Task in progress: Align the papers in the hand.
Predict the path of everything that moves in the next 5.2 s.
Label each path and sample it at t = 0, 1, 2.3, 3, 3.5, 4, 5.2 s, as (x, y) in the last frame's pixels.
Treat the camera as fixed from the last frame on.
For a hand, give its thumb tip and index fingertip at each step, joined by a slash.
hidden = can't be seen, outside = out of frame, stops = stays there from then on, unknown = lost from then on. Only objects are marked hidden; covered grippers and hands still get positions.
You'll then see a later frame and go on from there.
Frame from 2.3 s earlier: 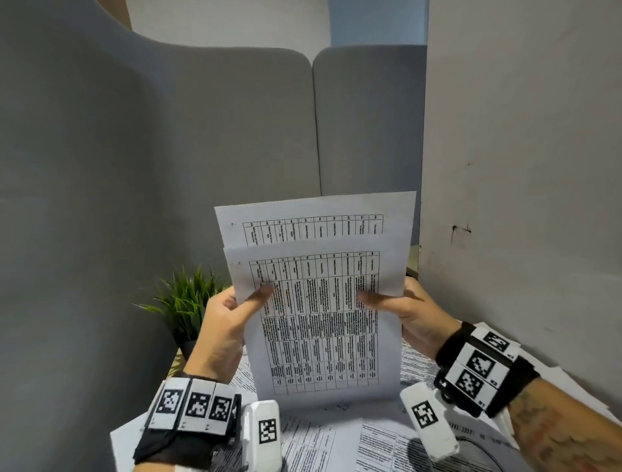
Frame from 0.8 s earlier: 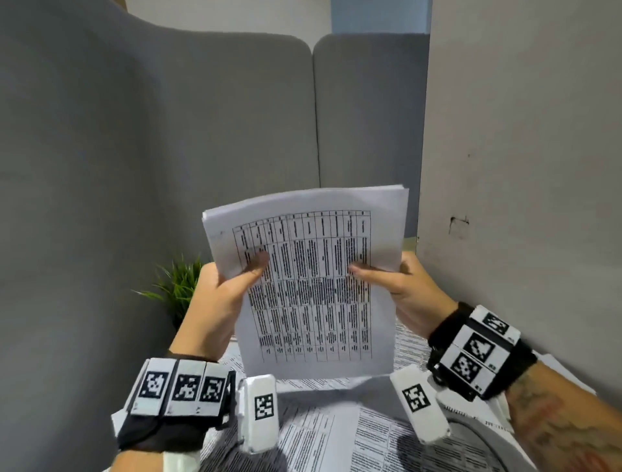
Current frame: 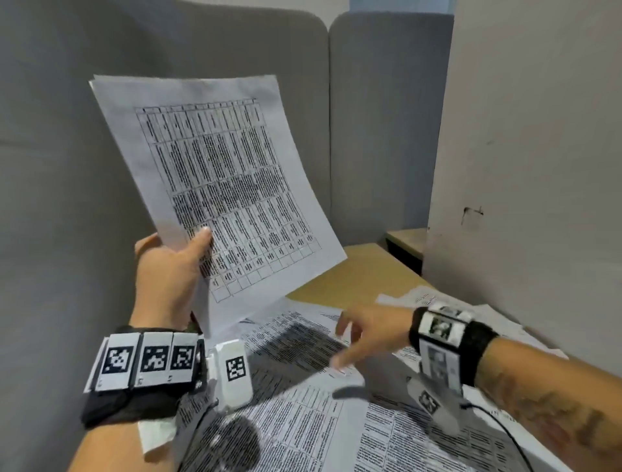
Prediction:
printed table sheet: (287, 394) (269, 351) (287, 332) (385, 392) (363, 387) (363, 388) (397, 393)
left hand: (207, 223)/(199, 245) (200, 225)/(178, 263) (199, 230)/(201, 269) (209, 228)/(205, 251) (211, 231)/(200, 260) (210, 234)/(193, 269) (214, 234)/(195, 273)
right hand: (327, 363)/(338, 336) (324, 322)/(329, 321) (344, 297)/(340, 279) (438, 330)/(446, 327) (376, 353)/(390, 301) (382, 357)/(371, 325) (398, 335)/(418, 324)

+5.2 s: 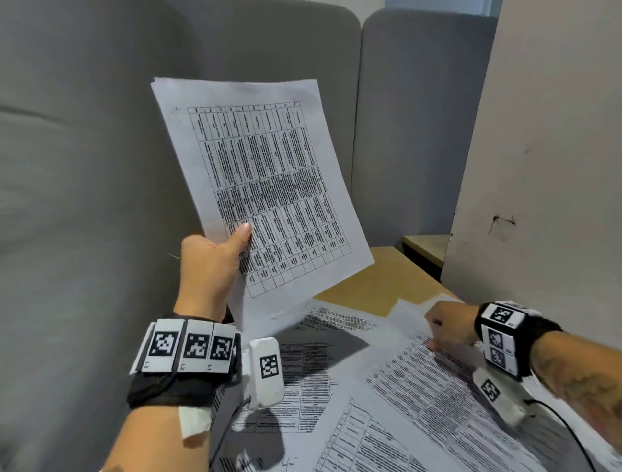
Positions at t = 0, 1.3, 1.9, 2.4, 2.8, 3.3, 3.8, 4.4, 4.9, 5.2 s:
stack of printed papers: (264, 195) (267, 198) (269, 203) (331, 226) (340, 230) (369, 250) (359, 263) (364, 286) (365, 284) (379, 237)
printed table sheet: (442, 404) (457, 414) (449, 405) (405, 333) (414, 311) (397, 281) (366, 277) hidden hidden hidden
left hand: (246, 222)/(229, 261) (253, 224)/(245, 248) (251, 226)/(247, 251) (312, 251)/(313, 258) (343, 259)/(336, 272) (319, 249)/(318, 240) (317, 257)/(310, 245) (334, 271)/(325, 256) (333, 287)/(327, 260) (336, 265)/(330, 262)
right hand: (421, 342)/(444, 332) (389, 372)/(362, 318) (379, 369)/(369, 336) (386, 240)/(395, 229) (382, 207)/(397, 197) (447, 202)/(453, 184) (403, 267)/(397, 272) (413, 267)/(398, 252) (401, 286)/(391, 265) (421, 240)/(405, 248)

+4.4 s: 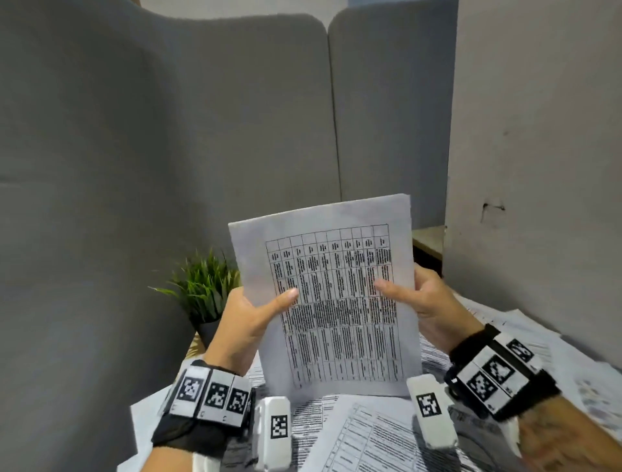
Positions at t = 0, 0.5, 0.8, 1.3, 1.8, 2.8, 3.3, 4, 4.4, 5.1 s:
stack of printed papers: (332, 304) (337, 300) (342, 251) (277, 227) (240, 209) (268, 222) (318, 233) (347, 283) (345, 305) (266, 249)
printed table sheet: (374, 443) (374, 443) (374, 443) outside (367, 436) (362, 337) hidden hidden hidden hidden
left hand: (298, 293)/(294, 276) (303, 308)/(298, 279) (299, 286)/(297, 282) (252, 270)/(234, 266) (222, 249)/(199, 244) (229, 255)/(240, 257) (269, 256)/(276, 252) (300, 287)/(293, 264) (316, 316)/(313, 285) (238, 264)/(231, 252)
right hand: (374, 280)/(367, 263) (369, 301)/(363, 277) (384, 250)/(375, 257) outside/(424, 399) (340, 378)/(357, 367) (364, 250)/(366, 238) (386, 208)/(373, 204) (388, 259)/(411, 248) (377, 297)/(377, 266) outside/(375, 443)

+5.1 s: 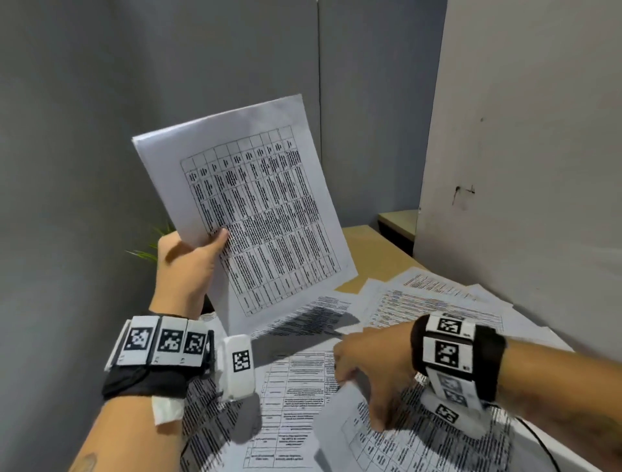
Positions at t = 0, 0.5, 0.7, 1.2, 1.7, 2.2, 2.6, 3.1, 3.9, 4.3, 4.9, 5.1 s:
stack of printed papers: (255, 214) (225, 204) (237, 209) (253, 220) (258, 223) (309, 240) (324, 249) (319, 240) (331, 228) (339, 268) (261, 225) (268, 225)
printed table sheet: (413, 433) (350, 361) (434, 367) (425, 354) (426, 354) (405, 222) (406, 232) hidden hidden hidden hidden hidden
printed table sheet: hidden hidden (417, 385) (417, 385) (417, 385) (417, 385) (417, 385) (417, 385) (417, 385) (417, 385) (417, 385) (405, 405)
left hand: (226, 227)/(219, 215) (199, 221)/(193, 228) (205, 222)/(196, 219) (224, 229)/(220, 224) (228, 232)/(225, 224) (263, 240)/(275, 235) (275, 246)/(281, 241) (269, 228)/(272, 222) (284, 220)/(279, 203) (308, 259)/(303, 244) (231, 217)/(230, 202) (231, 218)/(232, 202)
right hand: (369, 432)/(351, 393) (350, 277)/(358, 277) (390, 313)/(411, 304) (404, 313)/(417, 297) (412, 303)/(414, 288) (415, 204)/(407, 184) (391, 198)/(380, 192) (380, 230)/(372, 208) (392, 206)/(385, 183) (379, 252)/(372, 230) (398, 423)/(349, 368) (383, 413)/(366, 373)

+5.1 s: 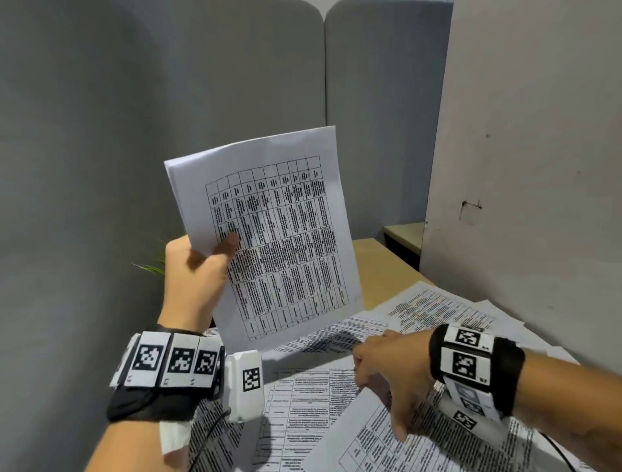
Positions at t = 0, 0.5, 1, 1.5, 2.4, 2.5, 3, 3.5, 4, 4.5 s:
stack of printed papers: (274, 241) (261, 238) (257, 237) (259, 235) (246, 256) (247, 257) (324, 262) (326, 279) (320, 289) (322, 289)
printed table sheet: (413, 436) (363, 423) (365, 422) (352, 418) (323, 275) (324, 271) hidden hidden hidden hidden
left hand: (237, 234)/(239, 219) (226, 232)/(225, 219) (225, 230)/(220, 220) (224, 230)/(220, 215) (246, 242)/(251, 238) (252, 242)/(261, 242) (278, 246)/(277, 235) (291, 271)/(286, 244) (280, 259)/(281, 242) (268, 237)/(249, 183)
right hand: (390, 437)/(372, 393) (339, 373)/(354, 364) (335, 392)/(334, 335) (335, 389)/(339, 359) (373, 258)/(370, 252) (368, 266)/(365, 256) (376, 254)/(379, 237) (365, 278)/(368, 260) (359, 285)/(356, 269) (359, 283)/(355, 270)

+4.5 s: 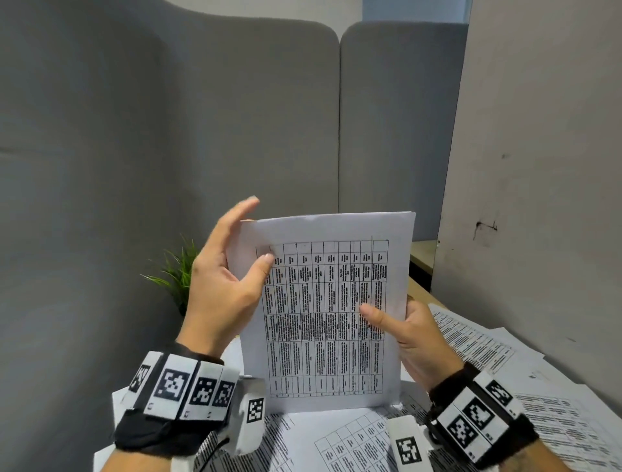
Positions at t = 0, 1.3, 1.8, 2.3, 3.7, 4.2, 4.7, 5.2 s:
stack of printed papers: (324, 311) (264, 227) (224, 218) (169, 208) (173, 211) (171, 213) (169, 205) (175, 203)
printed table sheet: (355, 446) outside outside (384, 420) (362, 387) (351, 398) (288, 438) (283, 428)
left hand: (270, 256)/(253, 202) (240, 249)/(235, 245) (203, 242)/(191, 286) (145, 229)/(143, 256) (144, 231)/(134, 261) (135, 237)/(129, 268) (145, 233)/(147, 242) (155, 236)/(161, 250)
right hand: (362, 307)/(360, 292) (429, 445)/(427, 384) (391, 431)/(369, 358) (344, 337)/(341, 328) (336, 339)/(340, 325) (343, 336)/(350, 335) (231, 385)/(232, 371) (230, 374)/(224, 358)

